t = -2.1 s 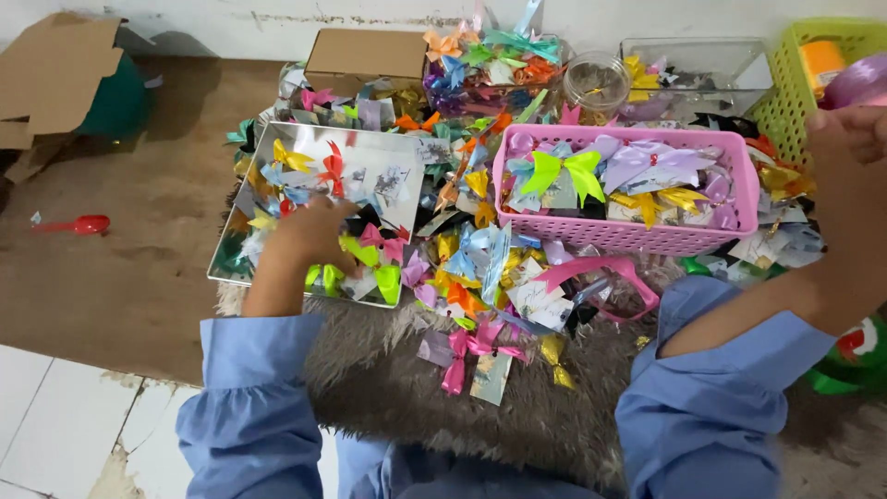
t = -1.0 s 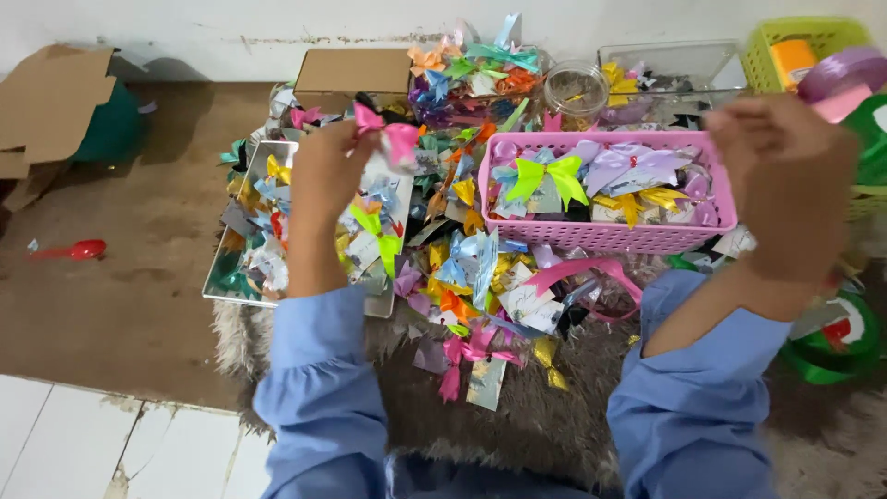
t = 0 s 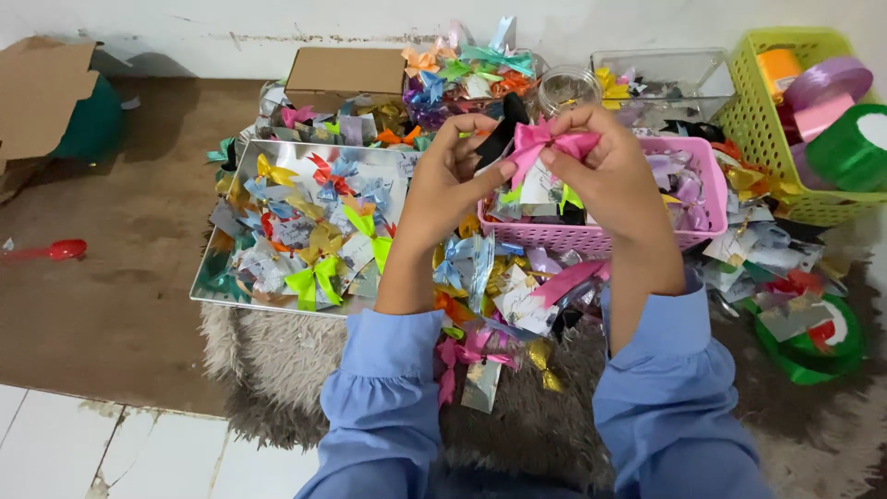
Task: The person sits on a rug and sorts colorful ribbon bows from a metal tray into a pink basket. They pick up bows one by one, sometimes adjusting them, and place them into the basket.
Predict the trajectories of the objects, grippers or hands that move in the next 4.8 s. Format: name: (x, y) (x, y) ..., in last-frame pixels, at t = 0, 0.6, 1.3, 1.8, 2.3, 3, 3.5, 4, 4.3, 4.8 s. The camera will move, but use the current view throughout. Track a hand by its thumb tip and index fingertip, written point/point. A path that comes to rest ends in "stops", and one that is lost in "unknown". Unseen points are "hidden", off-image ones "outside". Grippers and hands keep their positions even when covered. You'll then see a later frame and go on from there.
pink ribbon bow with tag: (549, 143) (618, 144) (603, 174) stops
black ribbon bow with gold tie: (502, 132) (493, 133) (539, 150) (548, 165) (544, 170) (541, 172) (544, 169) (534, 168) (536, 168) (547, 164)
left hand: (514, 164)/(496, 127) (493, 149)/(477, 94) (529, 169)/(523, 133) (546, 187)/(541, 144) (520, 180)/(536, 153) (522, 173)/(535, 156) (530, 166)/(537, 159) (525, 179)/(524, 153) (530, 177)/(531, 147) (528, 176)/(542, 150)
right hand: (543, 163)/(556, 138) (621, 152)/(627, 131) (548, 163)/(556, 128) (557, 164)/(553, 140) (559, 168)/(553, 146) (551, 161)/(558, 162) (552, 157)/(555, 162) (546, 151)/(545, 156) (544, 162)/(538, 155) (548, 162)/(548, 137)

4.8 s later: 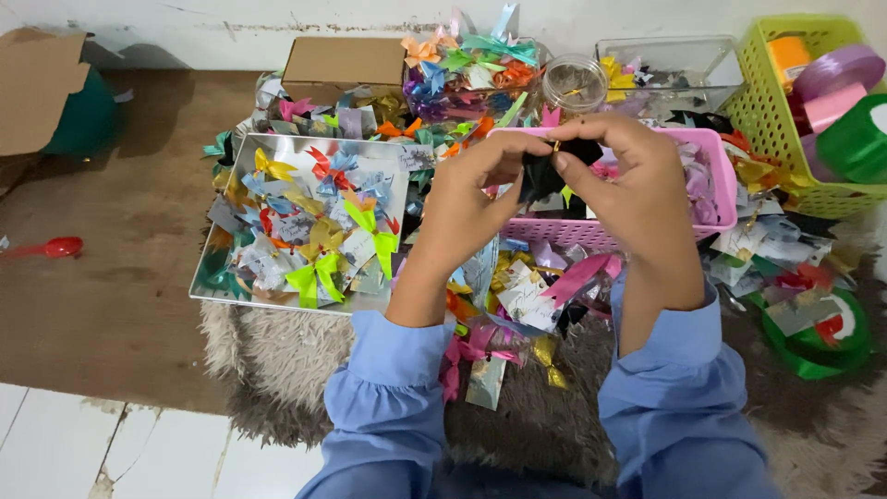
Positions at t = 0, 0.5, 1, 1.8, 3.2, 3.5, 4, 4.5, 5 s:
black ribbon bow with gold tie: (554, 159) (551, 162) (564, 172) (563, 177) (550, 170) (541, 169) (561, 181) (533, 205) (564, 197)
left hand: (534, 172)/(550, 145) (541, 162)/(543, 146) (541, 166)/(546, 167) (547, 182)/(564, 187) (537, 167)/(539, 149) (530, 152)/(522, 165) (472, 129)/(470, 111) (441, 207)/(435, 192) (431, 204)/(436, 192)
right hand: (556, 157)/(555, 132) (548, 161)/(552, 139) (544, 177)/(555, 150) (566, 177)/(568, 186) (572, 155)/(580, 140) (562, 175)/(567, 161) (586, 148)/(577, 129) (532, 190)/(532, 200) (578, 149)/(569, 156)

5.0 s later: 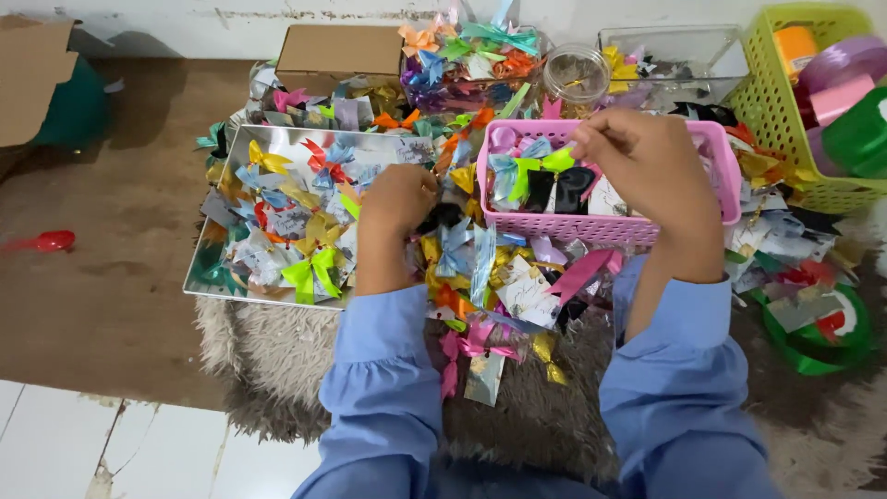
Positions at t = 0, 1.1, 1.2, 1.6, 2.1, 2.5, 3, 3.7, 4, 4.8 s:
black ribbon bow with white tag: (438, 218) (531, 154) (534, 153) (528, 148) (525, 155) (534, 159) (550, 157) (596, 137) (661, 199) (661, 199)
left hand: (431, 198)/(437, 186) (519, 156)/(518, 132) (523, 162)/(520, 131) (522, 159)/(513, 130) (533, 164)/(524, 142) (535, 163)/(530, 146) (545, 181)/(531, 123) (527, 167)/(517, 117) (441, 150)/(432, 125) (432, 223)/(432, 206)
right hand: (584, 144)/(574, 151) (548, 151)/(542, 129) (559, 141)/(556, 117) (532, 175)/(557, 128) (551, 150)/(552, 131) (557, 154)/(557, 132) (558, 151)/(562, 138) (598, 134)/(595, 127) (673, 112)/(673, 104) (611, 162)/(608, 176)

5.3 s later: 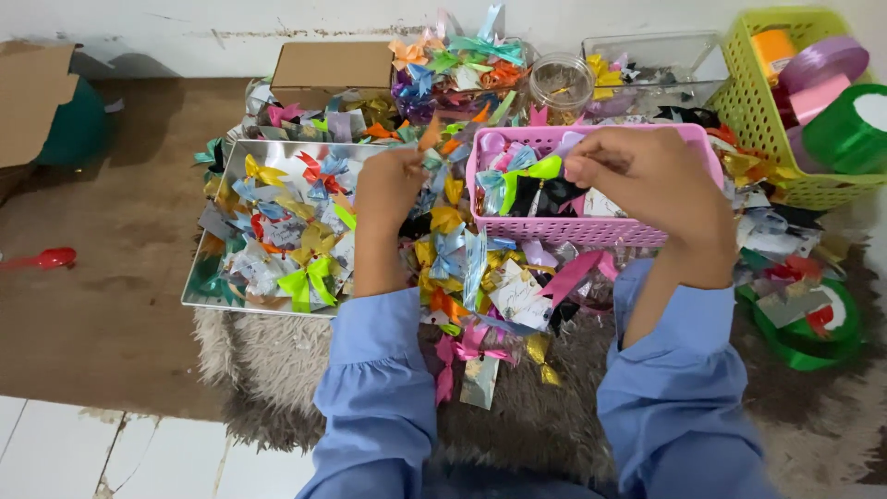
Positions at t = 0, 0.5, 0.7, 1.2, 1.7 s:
peach ribbon bow: (428, 137) (538, 151) (566, 200) hidden hidden
left hand: (420, 174)/(425, 169) (525, 188)/(518, 159) (555, 236)/(549, 202) (518, 237)/(516, 208) (530, 336)/(545, 295)
right hand: (571, 165)/(565, 165) (560, 191)/(572, 156) (570, 220)/(572, 208) (770, 194)/(755, 202) (562, 278)/(555, 277)

